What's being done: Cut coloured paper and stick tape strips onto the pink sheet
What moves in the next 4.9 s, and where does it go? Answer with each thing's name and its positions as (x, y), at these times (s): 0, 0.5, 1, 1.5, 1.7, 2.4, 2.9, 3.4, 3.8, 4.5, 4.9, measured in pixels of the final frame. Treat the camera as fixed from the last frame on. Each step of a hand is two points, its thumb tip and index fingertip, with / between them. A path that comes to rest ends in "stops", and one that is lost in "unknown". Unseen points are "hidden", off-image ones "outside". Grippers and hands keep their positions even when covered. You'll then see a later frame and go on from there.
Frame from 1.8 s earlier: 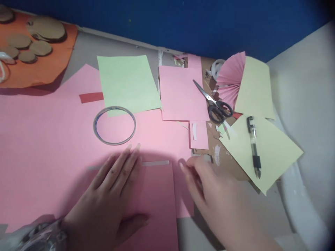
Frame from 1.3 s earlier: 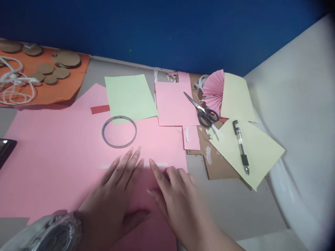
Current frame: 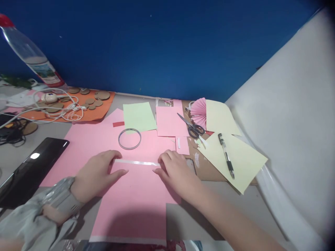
pink sheet with white tape strips: (133, 199) (149, 179) (157, 175) (154, 171) (153, 169) (153, 172) (155, 167) (183, 197) (183, 200) (180, 199) (179, 197)
left hand: (127, 168)/(121, 159) (143, 142)/(137, 150) (136, 141)/(132, 148) (133, 137)/(128, 144) (132, 134)/(128, 142) (132, 134)/(132, 140) (139, 143)/(135, 152) (165, 169)/(160, 176) (164, 163)/(159, 172) (160, 161)/(159, 167) (161, 162)/(159, 168)
right hand: (157, 168)/(160, 166) (173, 150)/(175, 161) (180, 145)/(186, 151) (183, 142)/(186, 149) (183, 140)/(184, 149) (178, 144)/(178, 150) (181, 146)/(182, 140) (168, 162)/(165, 161) (163, 165)/(166, 174) (167, 162)/(169, 172) (167, 161)/(168, 171)

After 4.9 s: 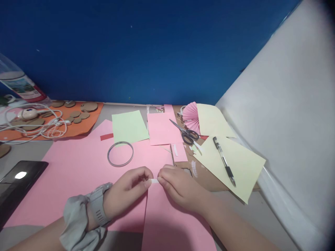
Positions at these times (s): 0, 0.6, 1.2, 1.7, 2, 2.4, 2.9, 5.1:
pink sheet with white tape strips: (177, 220) (175, 218) (165, 214) (157, 196) (154, 199) (155, 196) stops
thin tape roll: (120, 154) (120, 154) (96, 151) (93, 153) stops
light green paper sheet: (129, 126) (129, 126) (129, 126) (128, 124) (131, 123) (136, 130) (141, 132) (126, 142)
black-handled scissors: (185, 133) (185, 133) (185, 133) (185, 133) (185, 133) (184, 132) (188, 143) (154, 171)
left hand: (153, 178)/(151, 185) (144, 175)/(144, 182) (107, 155)/(104, 156) (133, 139)/(131, 138) (130, 140)/(133, 139) (135, 146)/(139, 145) (135, 147)/(136, 150) (145, 155)/(146, 179)
right hand: (160, 177)/(163, 187) (158, 179)/(162, 188) (152, 181)/(148, 181) (154, 183)/(148, 166) (151, 187)/(142, 169) (194, 140)/(191, 133) (196, 150)/(196, 149) (153, 187)/(148, 186)

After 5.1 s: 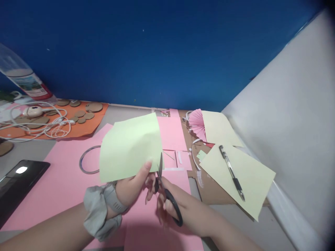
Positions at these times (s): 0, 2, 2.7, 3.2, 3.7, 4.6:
light green paper sheet: (132, 148) (137, 170) (136, 171) (135, 168) (134, 165) (134, 162)
black-handled scissors: (160, 180) (168, 187) (169, 188) (166, 184) (165, 180) (163, 177)
left hand: (150, 163)/(151, 188) (160, 171)/(154, 196) (160, 173)/(154, 198) unknown
right hand: (159, 199)/(152, 197) (170, 218)/(171, 202) (165, 223)/(163, 202) (166, 218)/(164, 202) (165, 204)/(165, 202) (160, 194)/(165, 200)

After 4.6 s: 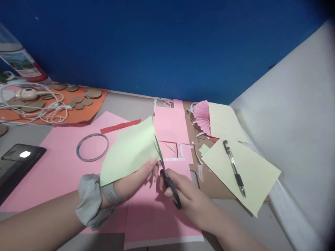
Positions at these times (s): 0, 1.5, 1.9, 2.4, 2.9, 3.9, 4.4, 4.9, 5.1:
light green paper sheet: (132, 151) (131, 149) (132, 148) (132, 149) (133, 142) (135, 129) (168, 142) (143, 115) (132, 112)
black-handled scissors: (164, 169) (163, 166) (164, 165) (163, 166) (167, 161) (179, 157) (219, 156) (196, 150) (180, 165)
right hand: (160, 186)/(164, 192) (162, 177)/(168, 190) (162, 176)/(169, 189) (161, 175)/(167, 189) (167, 171)/(171, 184) (173, 162)/(174, 174) (188, 153)/(188, 156) (200, 160)/(177, 169) (180, 173)/(171, 192)

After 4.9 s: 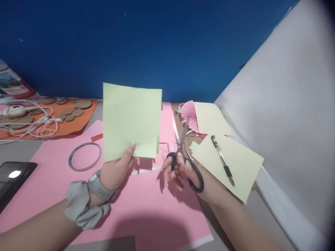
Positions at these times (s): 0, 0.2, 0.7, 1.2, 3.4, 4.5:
light green paper sheet: (131, 122) (120, 120) (120, 121) (134, 130) (132, 136) (136, 138)
black-handled scissors: (180, 149) (167, 164) (159, 169) (164, 162) (177, 164) (174, 160)
left hand: (137, 150)/(138, 153) (128, 141)/(128, 160) (130, 143)/(130, 159) (141, 155)/(145, 153) (153, 170)/(157, 174) (152, 168)/(155, 165)
right hand: (182, 158)/(165, 169) (167, 171)/(162, 191) (159, 175)/(151, 190) (163, 165)/(153, 179) (177, 170)/(166, 178) (163, 170)/(161, 172)

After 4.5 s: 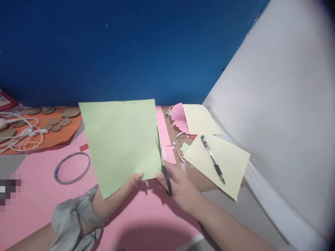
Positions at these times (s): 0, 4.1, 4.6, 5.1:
left hand: (141, 174)/(145, 170) (143, 171)/(144, 183) unknown
right hand: (151, 175)/(151, 176) (154, 164)/(157, 178) stops

